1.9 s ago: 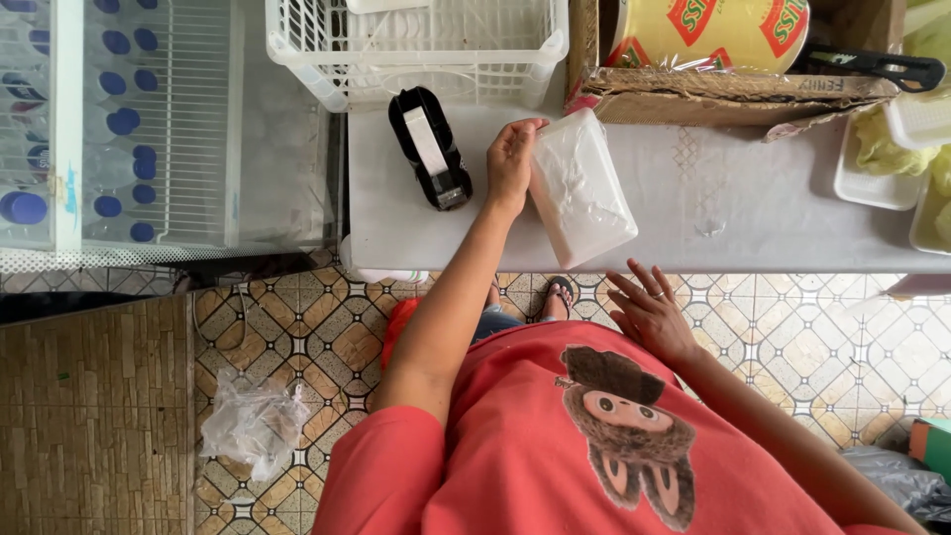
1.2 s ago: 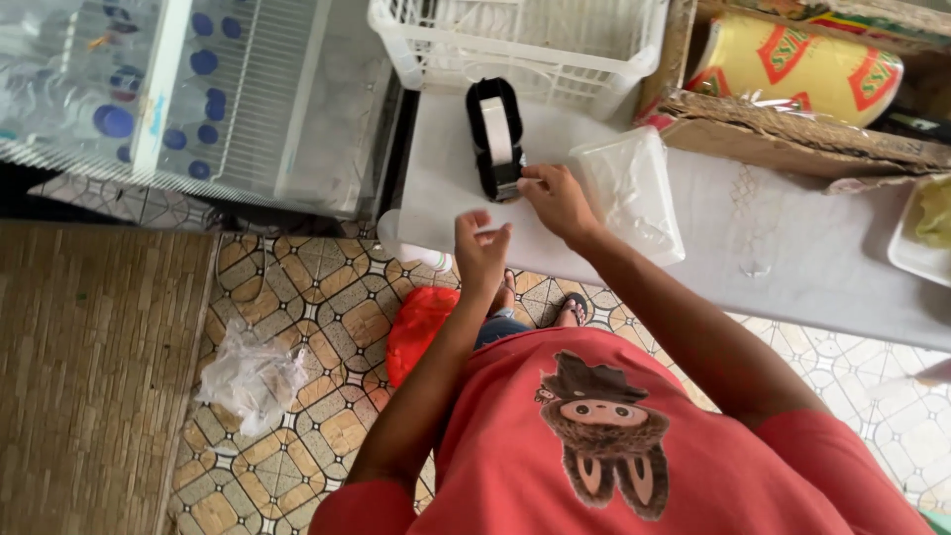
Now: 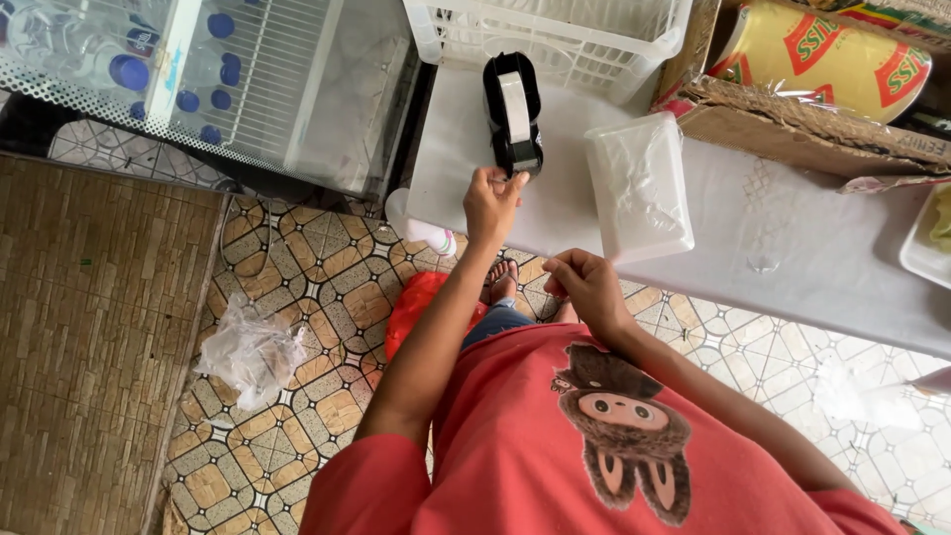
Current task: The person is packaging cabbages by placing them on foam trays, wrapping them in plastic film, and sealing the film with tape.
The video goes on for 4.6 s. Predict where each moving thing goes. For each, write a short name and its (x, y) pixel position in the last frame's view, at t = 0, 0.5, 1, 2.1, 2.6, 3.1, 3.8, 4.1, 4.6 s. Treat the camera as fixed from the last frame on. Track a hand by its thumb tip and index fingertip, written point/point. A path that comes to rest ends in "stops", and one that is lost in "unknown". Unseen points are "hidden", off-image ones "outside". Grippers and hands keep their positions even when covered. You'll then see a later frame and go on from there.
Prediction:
left hand: (526, 177)/(506, 177) (534, 171)/(533, 179) (537, 185)/(538, 186) (636, 129)/(631, 127) (636, 132)/(635, 127) (638, 133)/(637, 128) (637, 125)/(631, 123) stops
right hand: (547, 261)/(544, 275) (542, 260)/(539, 272) (560, 265)/(554, 271) (674, 217)/(684, 205) (663, 220)/(674, 211) (661, 221)/(677, 212) (656, 201)/(675, 177) (594, 198)/(641, 150) (647, 306)/(673, 268)

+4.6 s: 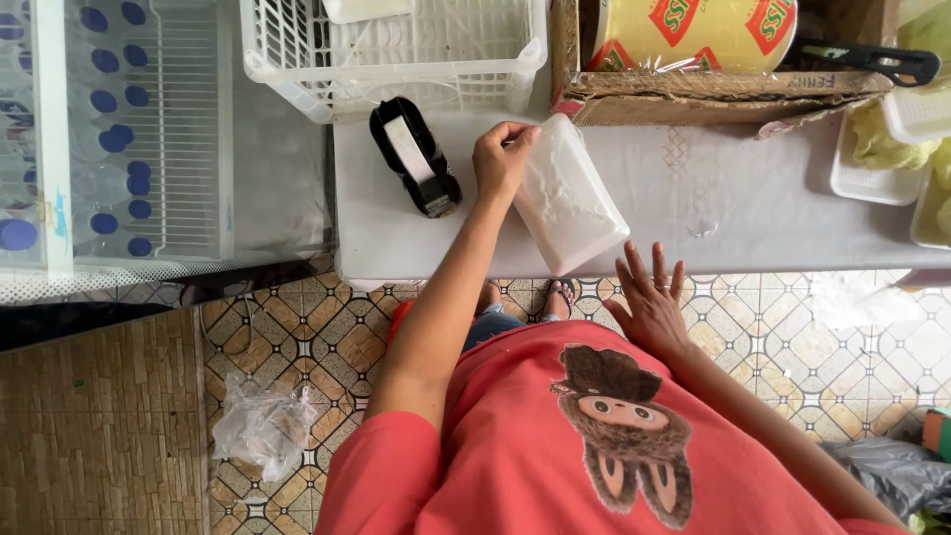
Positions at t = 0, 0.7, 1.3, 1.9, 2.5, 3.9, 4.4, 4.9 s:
left hand: (537, 129)/(531, 129) (503, 178)/(485, 158) (446, 213)/(427, 202) (442, 212)/(431, 205) (430, 216)/(451, 215) (423, 217)/(447, 192) (428, 205)/(450, 180) (449, 199)/(456, 169)
right hand: (600, 303)/(615, 259) (653, 190)/(632, 188) (441, 189)/(440, 192) (446, 231)/(448, 244) (466, 255)/(464, 262) (469, 272)/(433, 251) (484, 230)/(476, 193) (516, 206)/(509, 179)

